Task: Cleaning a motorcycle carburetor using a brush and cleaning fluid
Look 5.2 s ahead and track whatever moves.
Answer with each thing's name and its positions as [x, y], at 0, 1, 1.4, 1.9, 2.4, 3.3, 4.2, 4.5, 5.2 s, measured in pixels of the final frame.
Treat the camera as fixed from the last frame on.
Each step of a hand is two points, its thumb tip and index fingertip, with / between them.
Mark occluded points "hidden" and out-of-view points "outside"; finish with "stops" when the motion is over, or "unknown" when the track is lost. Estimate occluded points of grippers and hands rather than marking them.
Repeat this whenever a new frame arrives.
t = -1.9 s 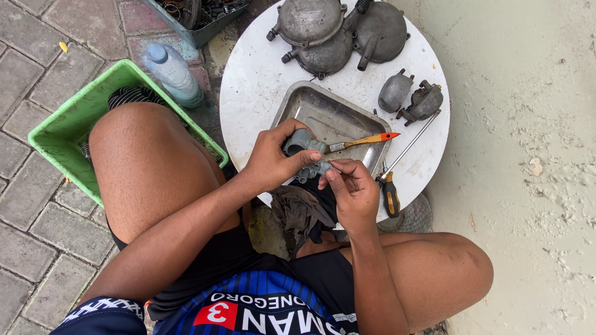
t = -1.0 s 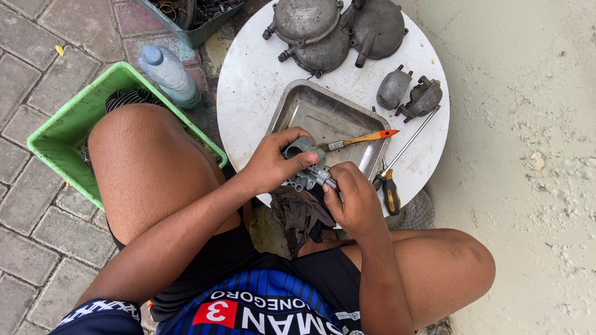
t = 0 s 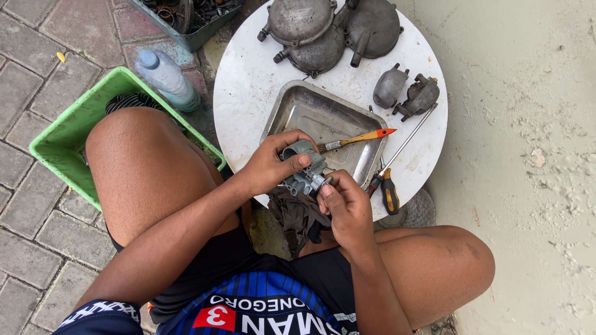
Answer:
grey metal carburetor body: [304, 168] [299, 166] [287, 149] [285, 158] [291, 140] [305, 140] [304, 161] [309, 179] [300, 165]
orange-tipped wooden paintbrush: [355, 140] [355, 140] [355, 140] [355, 140] [355, 140] [354, 138] [389, 148] [413, 157] [348, 209]
small brass carburetor screw: [327, 181] [324, 189] [333, 172] [343, 156] stops
left hand: [314, 150]/[318, 147] [315, 156]/[313, 145] [295, 129]/[298, 132] [279, 124]/[310, 145] [283, 124]/[298, 122] [293, 141]/[299, 122] [292, 151]/[294, 121] [303, 165]/[310, 143] [299, 156]/[302, 139]
right hand: [329, 184]/[319, 192] [320, 186]/[323, 184] [341, 176]/[342, 172] [341, 158]/[350, 155] [391, 157]/[401, 152] [362, 141]/[366, 132] [388, 154]/[387, 135] [419, 154]/[430, 136] [346, 214]/[356, 206]

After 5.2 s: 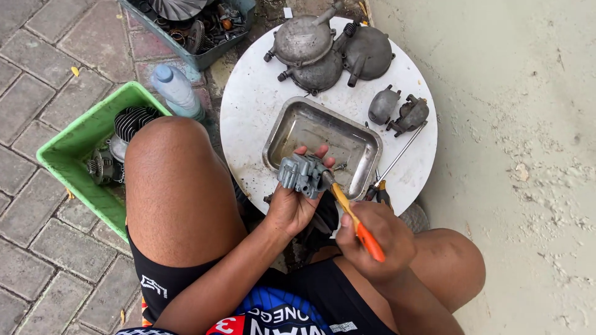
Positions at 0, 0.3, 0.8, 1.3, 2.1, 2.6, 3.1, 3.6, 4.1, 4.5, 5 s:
grey metal carburetor body: [302, 175] [301, 175] [304, 179] [306, 182] [303, 173] [306, 177] [306, 176] [308, 179] [312, 182] [311, 187] [317, 203]
orange-tipped wooden paintbrush: [348, 209] [345, 199] [347, 203] [354, 208] [348, 219] [343, 217] [340, 223] [350, 223] [348, 224] [353, 232] [356, 237]
left hand: [301, 166]/[304, 151] [294, 164]/[301, 148] [298, 165]/[309, 153] [300, 168]/[312, 157] [296, 171]/[293, 162] [306, 183]/[295, 164] [305, 181]/[295, 163] [305, 183]/[298, 166] [304, 189]/[302, 166] [290, 180]/[309, 171] [295, 195]/[321, 188]
right hand: [346, 217]/[355, 209] [344, 197]/[345, 196] [341, 201]/[339, 202] [351, 205]/[349, 207] [352, 219]/[349, 221] [340, 215]/[341, 211] [336, 222]/[338, 221] [349, 219]/[348, 224] [345, 227]/[343, 218] [357, 237]/[353, 230] [359, 241]/[356, 234]

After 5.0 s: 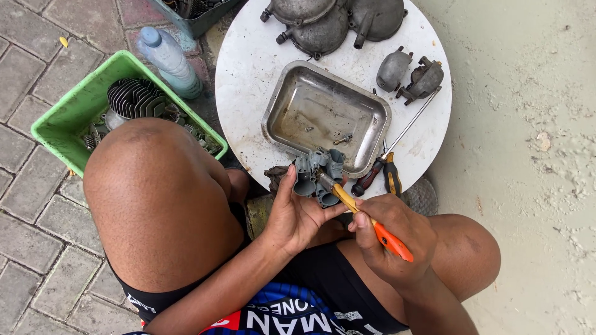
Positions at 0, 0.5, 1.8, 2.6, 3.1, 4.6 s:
grey metal carburetor body: [318, 176] [321, 168] [317, 155] [317, 156] [316, 156] [296, 156]
orange-tipped wooden paintbrush: [358, 209] [326, 210] [323, 192] [339, 183] [340, 187] [353, 192]
left hand: [294, 168]/[321, 160] [293, 164]/[338, 162] [288, 150]/[333, 158] [289, 146]/[321, 135] [290, 148]/[322, 146] [279, 149]/[302, 135]
right hand: [360, 214]/[358, 207] [322, 219]/[325, 209] [320, 202]/[322, 194] [336, 179]/[328, 180] [335, 192]/[332, 186] [354, 192]/[354, 206]

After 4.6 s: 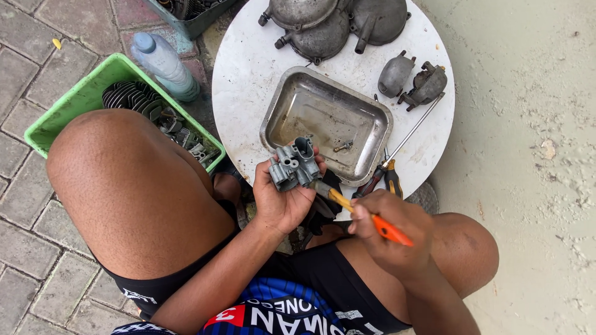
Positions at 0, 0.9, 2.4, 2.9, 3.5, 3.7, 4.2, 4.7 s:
grey metal carburetor body: [295, 165] [303, 156] [296, 159] [289, 152] [281, 146] [295, 152] [296, 152] [292, 148]
orange-tipped wooden paintbrush: [355, 209] [367, 198] [360, 213] [363, 191] [337, 199] [337, 212] [374, 190] [385, 172]
left hand: [278, 158]/[302, 144] [282, 146]/[288, 136] [270, 144]/[289, 139] [272, 137]/[280, 134] [272, 129]/[272, 128] [290, 134]/[285, 131] [295, 137]/[288, 132] [289, 131]/[285, 127]
right hand: [355, 210]/[355, 223] [372, 206]/[372, 198] [369, 214]/[363, 214] [364, 202]/[358, 185] [372, 206]/[333, 195] [326, 199]/[319, 189] [341, 174]/[354, 174] [352, 148]/[360, 155]

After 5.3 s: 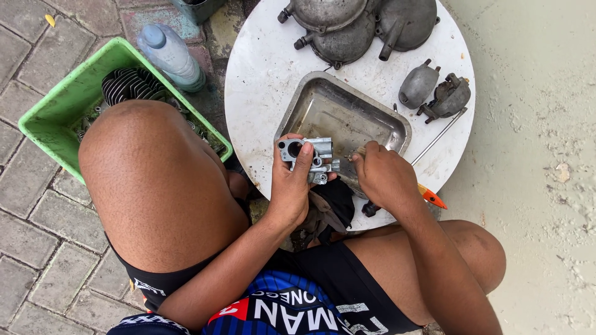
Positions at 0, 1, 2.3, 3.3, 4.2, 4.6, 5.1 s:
grey metal carburetor body: [310, 159] [306, 156] [320, 165] [324, 176] [324, 177] [321, 173] [327, 176]
orange-tipped wooden paintbrush: [402, 178] [386, 171] [434, 212] [377, 263] [377, 255] [362, 261] [343, 259]
small brass carburetor screw: hidden [354, 162] [360, 174] stops
left hand: [308, 143]/[302, 138] [302, 140]/[299, 135] [289, 152]/[309, 146] [313, 185]/[315, 153] [314, 186]/[309, 154] [300, 167]/[305, 154] [309, 172]/[309, 157]
right hand: [358, 155]/[369, 160] [359, 166]/[364, 144] [416, 194]/[377, 174] [359, 228]/[362, 228] [352, 222]/[354, 226] [352, 226]/[349, 228] [320, 234]/[325, 234]

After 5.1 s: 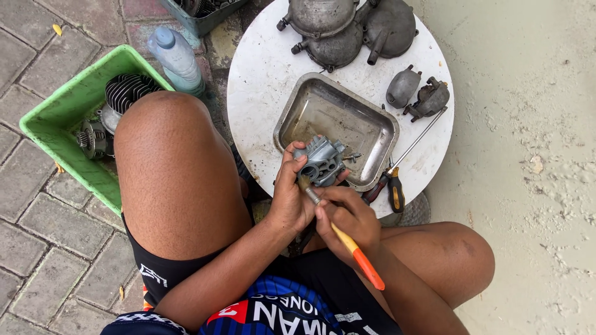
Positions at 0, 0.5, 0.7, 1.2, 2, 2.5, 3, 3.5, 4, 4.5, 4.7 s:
grey metal carburetor body: [320, 161] [323, 159] [321, 160] [315, 160] [310, 170] [309, 166] [324, 163] [334, 161] [337, 168] [333, 172] [329, 166]
orange-tipped wooden paintbrush: [339, 231] [334, 235] [366, 219] [343, 245] [352, 239] [324, 248] [374, 224] [424, 197] [392, 222] [413, 214] [392, 226]
left hand: [304, 157]/[303, 145] [304, 154]/[306, 143] [306, 155]/[307, 141] [311, 171]/[313, 138] [295, 161]/[308, 142] [292, 152]/[307, 148] [306, 153]/[320, 133] [343, 185]/[333, 141] [348, 188]/[332, 140] [341, 191]/[338, 151] [328, 188]/[329, 148]
right hand: [317, 207]/[321, 209] [311, 209]/[312, 205] [348, 195]/[349, 188] [322, 222]/[323, 216] [337, 208]/[339, 203] [339, 208]/[340, 202] [354, 197]/[358, 191] [420, 193]/[418, 184] [385, 208]/[379, 202] [415, 200]/[398, 203] [392, 218]/[379, 213]

